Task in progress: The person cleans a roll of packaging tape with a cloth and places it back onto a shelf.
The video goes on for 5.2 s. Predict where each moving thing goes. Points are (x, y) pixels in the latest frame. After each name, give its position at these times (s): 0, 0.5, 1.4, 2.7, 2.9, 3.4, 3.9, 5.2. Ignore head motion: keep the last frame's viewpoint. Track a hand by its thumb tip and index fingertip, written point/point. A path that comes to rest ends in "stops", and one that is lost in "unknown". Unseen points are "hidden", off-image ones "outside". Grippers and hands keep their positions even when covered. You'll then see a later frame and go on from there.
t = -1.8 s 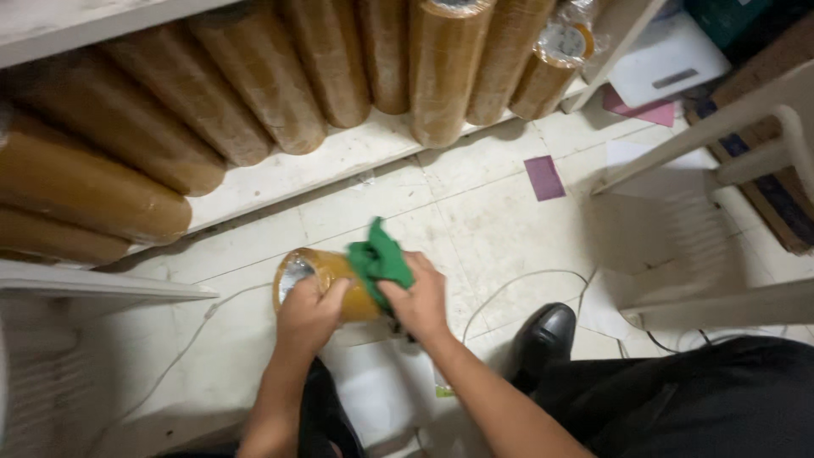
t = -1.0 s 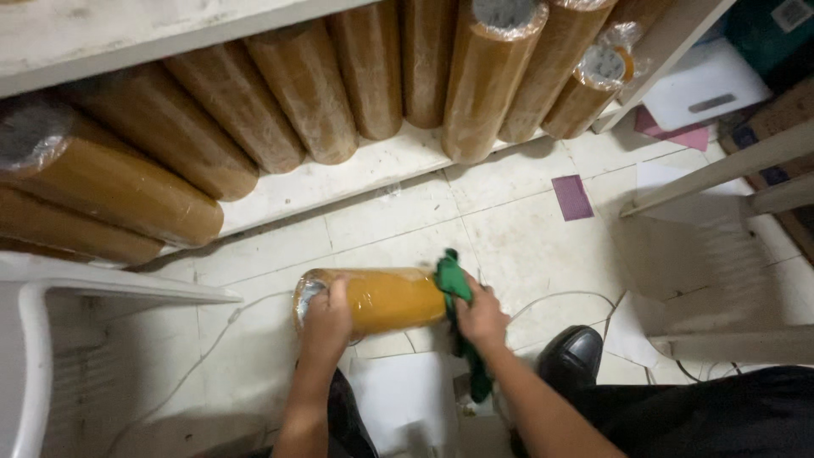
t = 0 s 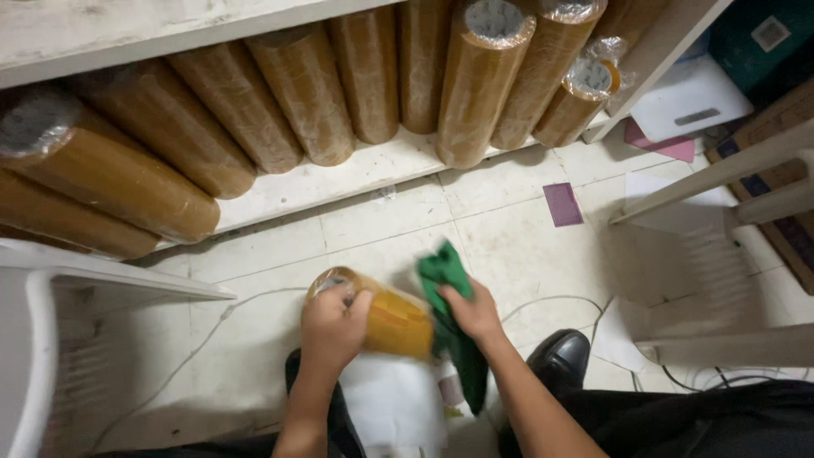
wrapped stack of brown packaging tape: (376, 318) (373, 298) (389, 321) (356, 318) (370, 318) (343, 317) (369, 297) (361, 321)
green cloth: (452, 305) (438, 290) (482, 317) (410, 295) (463, 310) (383, 289) (450, 296) (398, 281)
left hand: (371, 300)/(365, 323) (362, 316)/(355, 328) (373, 297)/(360, 309) (331, 274)/(341, 300) (350, 285)/(347, 308) (378, 343)/(369, 350) (366, 297)/(347, 309) (367, 303)/(359, 309)
right hand: (438, 295)/(447, 289) (429, 288)/(444, 279) (471, 305)/(486, 302) (402, 299)/(412, 287) (447, 302)/(460, 298) (373, 296)/(376, 288) (443, 284)/(463, 269) (397, 291)/(400, 289)

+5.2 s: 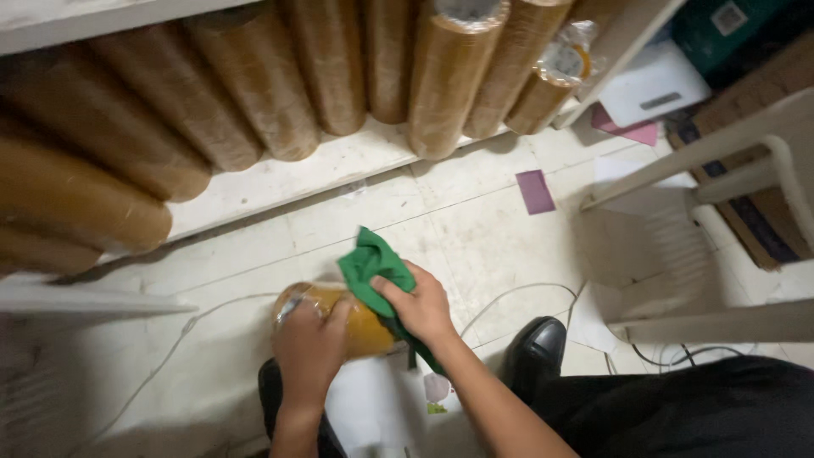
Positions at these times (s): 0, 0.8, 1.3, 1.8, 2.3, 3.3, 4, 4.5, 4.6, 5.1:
wrapped stack of brown packaging tape: (341, 322) (351, 325) (352, 317) (341, 318) (343, 306) (373, 315) (371, 327) (379, 326) (373, 319) (369, 320)
green cloth: (378, 277) (350, 273) (424, 287) (410, 292) (412, 266) (382, 272) (363, 272) (451, 316) (446, 311) (428, 305)
left hand: (347, 303)/(338, 309) (315, 311)/(311, 306) (345, 286)/(329, 310) (339, 295)/(291, 291) (361, 299)/(343, 326) (378, 318)/(359, 322) (327, 293)/(338, 309) (365, 307)/(352, 336) (369, 305)/(351, 336) (356, 302)/(352, 333)
right hand: (377, 288)/(381, 285) (349, 290)/(365, 295) (421, 281)/(423, 288) (407, 296)/(412, 292) (406, 267)/(405, 270) (378, 285)/(386, 275) (363, 289)/(375, 273) (444, 299)/(451, 302) (438, 291)/(444, 294) (417, 291)/(427, 288)

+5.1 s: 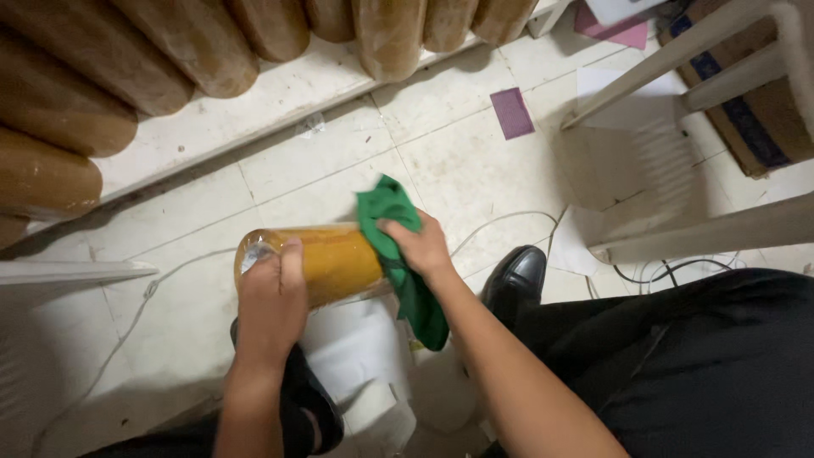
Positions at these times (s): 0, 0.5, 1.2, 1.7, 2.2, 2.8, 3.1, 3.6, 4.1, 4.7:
wrapped stack of brown packaging tape: (320, 265) (314, 264) (343, 279) (329, 286) (330, 281) (320, 285) (329, 277) (313, 270) (305, 270) (322, 276)
green cloth: (394, 244) (392, 222) (424, 247) (293, 228) (418, 239) (390, 232) (409, 230) (364, 214) (359, 200) (414, 241)
left hand: (300, 246)/(306, 281) (296, 248)/(294, 275) (347, 258)/(324, 287) (344, 278)/(330, 268) (327, 269)/(314, 290) (309, 256)/(311, 288) (344, 268)/(326, 286) (331, 279)/(300, 287) (303, 243)/(297, 277) (321, 259)/(311, 286)
right hand: (380, 230)/(393, 226) (381, 227)/(408, 197) (420, 240)/(425, 241) (285, 259)/(304, 210) (410, 228)/(419, 229) (385, 244)/(399, 238) (402, 223)/(413, 224) (351, 232)/(374, 215) (337, 214)/(356, 196) (403, 230)/(418, 227)

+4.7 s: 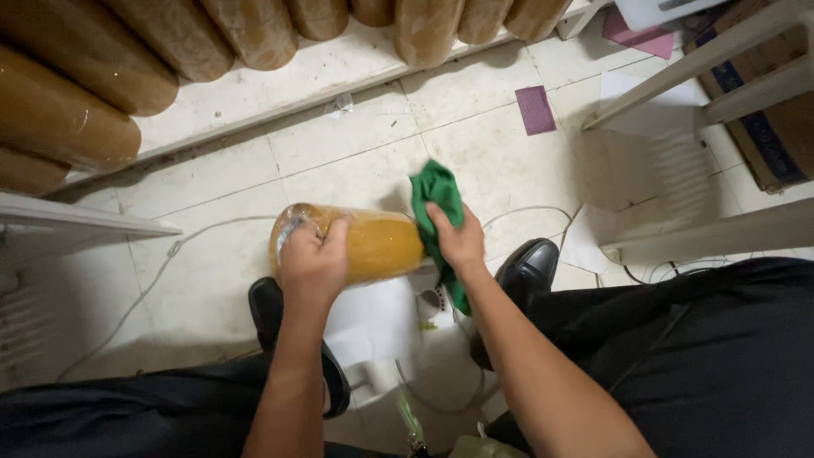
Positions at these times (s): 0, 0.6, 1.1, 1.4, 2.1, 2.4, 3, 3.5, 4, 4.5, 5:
green cloth: (436, 223) (418, 196) (358, 168) (402, 200) (326, 185) (416, 195) (417, 182) (437, 217) (415, 208) (435, 233) (350, 201)
left hand: (352, 226)/(339, 254) (376, 237)/(347, 262) (331, 219)/(333, 244) (316, 223)/(327, 246) (351, 253)/(344, 274) (363, 261)/(348, 279) (366, 238)/(344, 269) (368, 264)/(337, 276) (325, 234)/(316, 259) (311, 229)/(314, 243) (304, 209)/(328, 231)
right hand: (427, 211)/(441, 211) (407, 209)/(424, 204) (348, 193)/(371, 179) (392, 222)/(409, 209) (329, 215)/(354, 185) (409, 211)/(425, 206) (398, 182)/(409, 179) (425, 214)/(438, 216) (399, 201)/(412, 203) (421, 223)/(435, 227) (336, 222)/(351, 219)

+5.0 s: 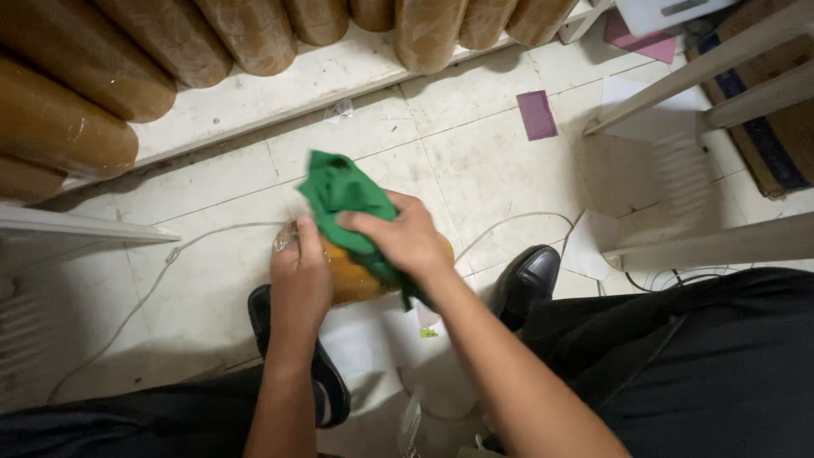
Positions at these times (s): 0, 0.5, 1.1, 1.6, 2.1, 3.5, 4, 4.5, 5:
wrapped stack of brown packaging tape: (356, 267) (361, 270) (355, 272) (336, 255) (347, 251) (339, 246) (360, 242) (359, 257) (346, 260)
green cloth: (350, 210) (438, 240) (413, 231) (403, 214) (423, 226) (364, 157) (437, 218) (449, 239) (346, 208)
left hand: (304, 219)/(328, 239) (332, 222)/(333, 260) (349, 246)/(341, 273) (352, 243)/(338, 279) (341, 233)/(337, 262) (365, 250)/(357, 258) (379, 256)/(329, 260) (339, 233)/(326, 277) (296, 219)/(316, 242)
right hand: (335, 231)/(351, 227) (425, 230)/(439, 233) (396, 235)/(411, 235) (380, 214)/(394, 217) (400, 220)/(413, 225) (345, 198)/(352, 184) (425, 220)/(428, 226) (435, 227)/(445, 232) (336, 227)/(356, 220)

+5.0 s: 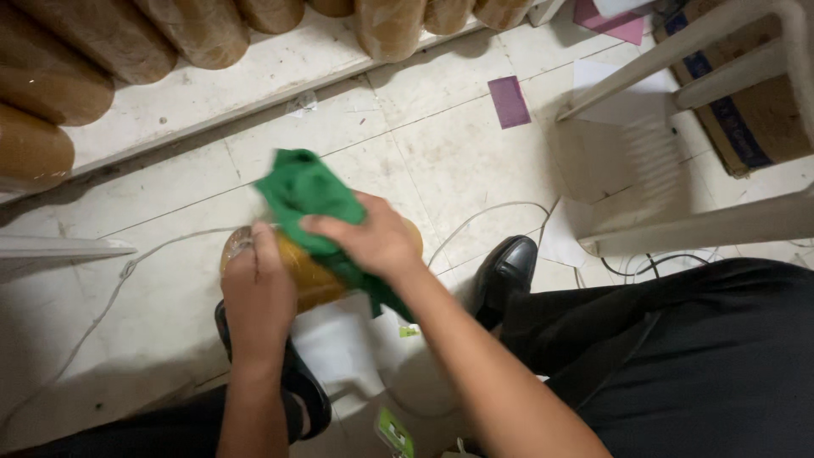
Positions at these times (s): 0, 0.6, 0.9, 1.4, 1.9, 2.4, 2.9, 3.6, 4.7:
wrapped stack of brown packaging tape: (318, 265) (336, 270) (323, 244) (292, 258) (318, 242) (335, 234) (335, 232) (346, 232) (321, 137)
green cloth: (313, 210) (431, 251) (406, 202) (339, 222) (414, 224) (411, 284) (399, 301) stops
left hand: (258, 225)/(284, 246) (324, 254)/(309, 292) (344, 250)/(323, 277) (314, 281)/(304, 297) (317, 268)/(306, 290) (333, 254)/(318, 266) (336, 250)/(318, 261) (371, 248)/(342, 261) (305, 368)/(116, 113)
right hand: (304, 230)/(327, 220) (413, 236)/(427, 241) (380, 199)/(395, 200) (318, 236)/(338, 225) (391, 208)/(407, 211) (421, 243)/(440, 264) (421, 278)/(452, 294) (360, 285)/(394, 206) (320, 340)/(321, 188)

